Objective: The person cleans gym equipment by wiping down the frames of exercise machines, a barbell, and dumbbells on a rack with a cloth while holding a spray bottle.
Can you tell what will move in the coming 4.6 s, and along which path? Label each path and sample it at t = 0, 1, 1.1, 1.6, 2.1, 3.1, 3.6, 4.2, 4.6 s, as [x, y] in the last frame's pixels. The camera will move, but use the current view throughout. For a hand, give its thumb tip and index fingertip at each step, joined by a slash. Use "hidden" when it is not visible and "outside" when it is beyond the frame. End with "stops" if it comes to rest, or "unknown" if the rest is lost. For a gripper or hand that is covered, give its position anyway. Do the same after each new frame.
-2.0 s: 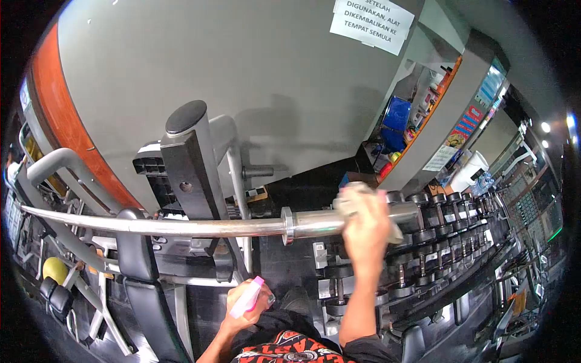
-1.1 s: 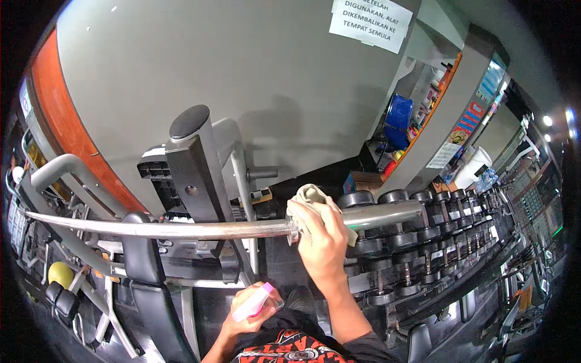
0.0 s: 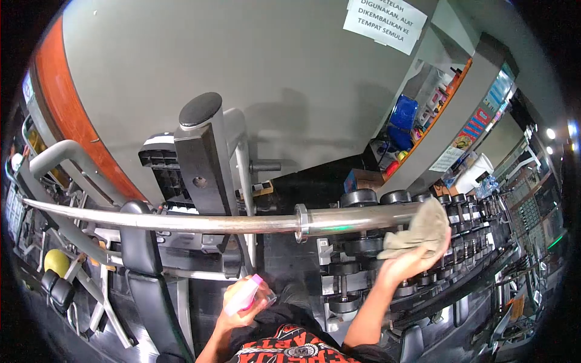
beige cleaning cloth: [423, 231] [275, 255] [275, 250] [333, 268] [418, 222] [384, 157] [329, 95] [282, 66] [232, 172]
clear spray bottle with pink nozzle: [248, 296] [234, 311] [234, 313] [230, 318] [240, 312] [249, 297] [233, 260] [242, 227] [257, 249]
left hand: [267, 302]/[264, 291] [250, 309]/[247, 303] [250, 311]/[247, 305] [248, 316]/[246, 310] [258, 314]/[256, 306] [284, 306]/[271, 283] [257, 248]/[247, 241] [259, 204]/[244, 204] [275, 223]/[260, 223]
right hand: [421, 239]/[442, 227] [287, 242]/[276, 234] [286, 236]/[268, 233] [355, 269]/[357, 245] [426, 221]/[432, 202] [417, 130]/[392, 118] [338, 60]/[318, 54] [290, 56]/[282, 35] [241, 198]/[231, 201]

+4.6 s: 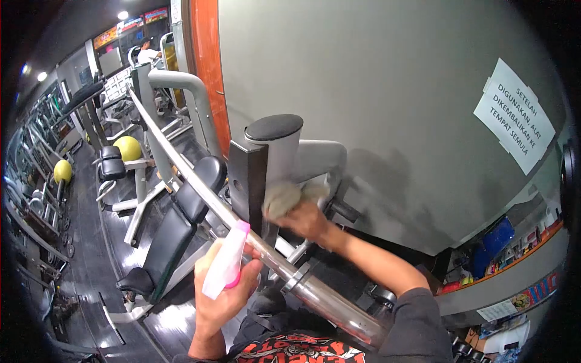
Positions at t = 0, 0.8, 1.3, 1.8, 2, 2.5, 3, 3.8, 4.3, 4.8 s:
beige cleaning cloth: [289, 196] [276, 229] [295, 121] [285, 94] [249, 114] [312, 147] [324, 132] [313, 130] [348, 144] [305, 168]
clear spray bottle with pink nozzle: [229, 263] [255, 268] [257, 269] [258, 271] [256, 272] [256, 274] [246, 281] [237, 221] [289, 216] [273, 216]
left hand: [260, 259]/[250, 249] [277, 269]/[275, 250] [281, 268]/[281, 261] [280, 267]/[281, 262] [280, 269]/[280, 263] [279, 270]/[278, 265] [273, 276]/[268, 273] [249, 215]/[237, 199] [313, 216]/[310, 207] [292, 218]/[289, 207]
right hand: [282, 221]/[269, 217] [288, 244]/[272, 241] [303, 160]/[292, 136] [301, 150]/[283, 128] [283, 138]/[255, 131] [321, 165]/[317, 138] [330, 153]/[321, 133] [325, 158]/[312, 137] [349, 155]/[346, 140] [313, 184]/[303, 171]

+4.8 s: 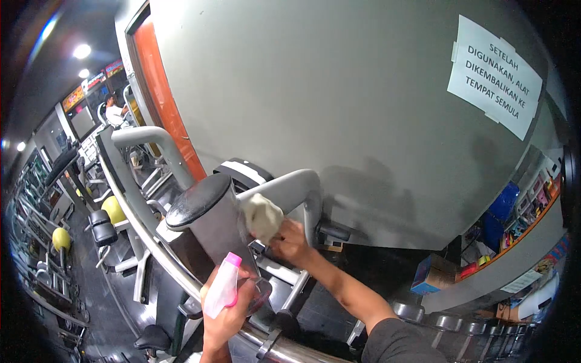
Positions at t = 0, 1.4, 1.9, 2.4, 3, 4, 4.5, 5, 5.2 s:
beige cleaning cloth: [262, 217] [306, 210] [277, 251] [275, 243] [299, 162] [311, 167] [327, 189] [313, 190] [281, 215]
clear spray bottle with pink nozzle: [229, 288] [233, 298] stops
left hand: [250, 285]/[244, 275] [259, 293]/[254, 285] [259, 293]/[252, 284] [257, 296]/[249, 287] [253, 292]/[248, 282] stops
right hand: [277, 230]/[260, 222] [296, 227]/[294, 213] [286, 235]/[282, 223] [288, 237]/[271, 216] [307, 169]/[296, 162] [308, 191]/[306, 175] [321, 201]/[323, 186] [303, 206]/[309, 189] [280, 239]/[270, 227]

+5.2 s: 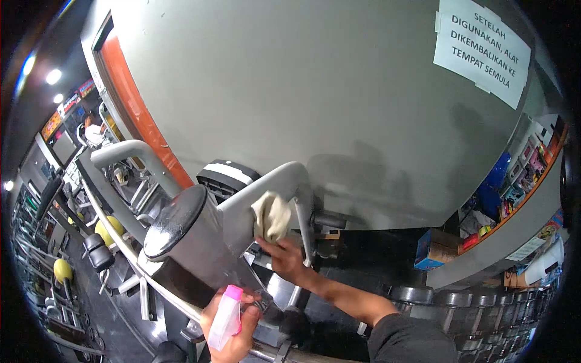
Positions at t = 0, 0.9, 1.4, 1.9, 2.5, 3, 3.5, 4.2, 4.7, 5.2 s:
beige cleaning cloth: [271, 217] [292, 162] [288, 154] [302, 217] [265, 257] [295, 290] [320, 318] [275, 354] [261, 263] [270, 297]
clear spray bottle with pink nozzle: [228, 318] [235, 316] [236, 316] [233, 316] [240, 314] [224, 315] [163, 354] outside outside outside
left hand: [253, 307]/[244, 299] [262, 307]/[253, 298] [260, 308]/[251, 299] [258, 308]/[250, 299] [262, 305]/[258, 296] [245, 305]/[242, 298] [186, 361]/[180, 353] outside outside outside
right hand: [274, 243]/[260, 232] [295, 187]/[286, 169] [301, 172]/[285, 161] [309, 201]/[310, 195] [260, 236]/[255, 237] [286, 278]/[267, 265] [344, 324]/[332, 278] [292, 352]/[284, 340] [255, 290]/[251, 273] [265, 294]/[269, 280]

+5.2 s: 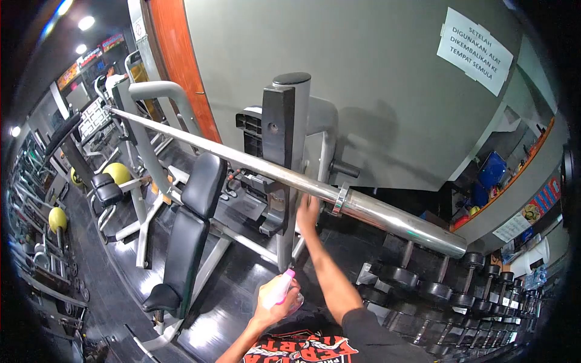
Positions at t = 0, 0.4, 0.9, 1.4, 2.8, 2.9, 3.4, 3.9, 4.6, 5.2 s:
beige cleaning cloth: [307, 196] [307, 207] [300, 193] [302, 199] [315, 208] [314, 166] [304, 177] [297, 229] [288, 248] [279, 269]
clear spray bottle with pink nozzle: [286, 291] [282, 290] [286, 288] [264, 288] [286, 282] [287, 282] [279, 289] [275, 287] [274, 292] [273, 306]
left hand: [297, 290]/[295, 286] [292, 289]/[291, 283] [296, 288]/[296, 284] [272, 282]/[271, 277] [296, 283]/[296, 277] [297, 285]/[297, 279] [288, 286]/[287, 282] [282, 285]/[281, 279] [280, 288]/[280, 281] [292, 306]/[285, 297]
right hand: [304, 192]/[308, 181] [302, 204]/[308, 196] [293, 208]/[295, 193] [289, 217]/[294, 202] [316, 207]/[318, 197] [313, 186]/[317, 173] [304, 178]/[302, 170] [298, 232]/[301, 220] [290, 254]/[286, 244] [293, 275]/[286, 264]

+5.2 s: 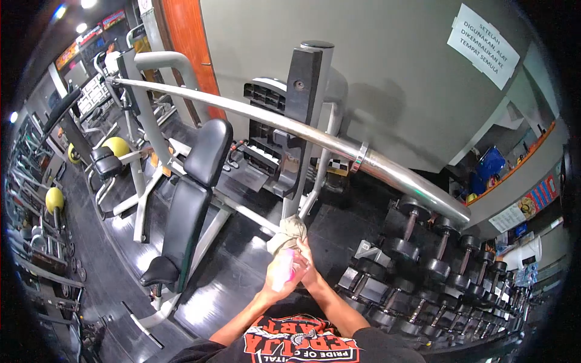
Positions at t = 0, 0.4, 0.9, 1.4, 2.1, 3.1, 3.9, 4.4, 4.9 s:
beige cleaning cloth: [288, 233] [300, 270] [337, 273] [344, 236] [290, 227] [307, 194] [301, 211] [296, 218] [294, 215]
clear spray bottle with pink nozzle: [286, 268] [267, 275] [280, 254] [290, 228] [281, 248] [274, 255] [277, 256] [267, 262] [246, 278]
left hand: [305, 268]/[299, 258] [277, 279]/[275, 275] [287, 257]/[281, 253] [295, 230]/[291, 229] [289, 249]/[286, 247] [283, 252]/[282, 249] [288, 256]/[287, 252] [277, 261]/[276, 256] [254, 278]/[255, 273]
right hand: [302, 240]/[294, 229] [311, 268]/[313, 257] [350, 272]/[354, 260] [354, 233]/[356, 221] [293, 220]/[295, 211] [311, 179]/[306, 176] [305, 202]/[309, 193] [295, 215]/[298, 208] [282, 222]/[285, 210]

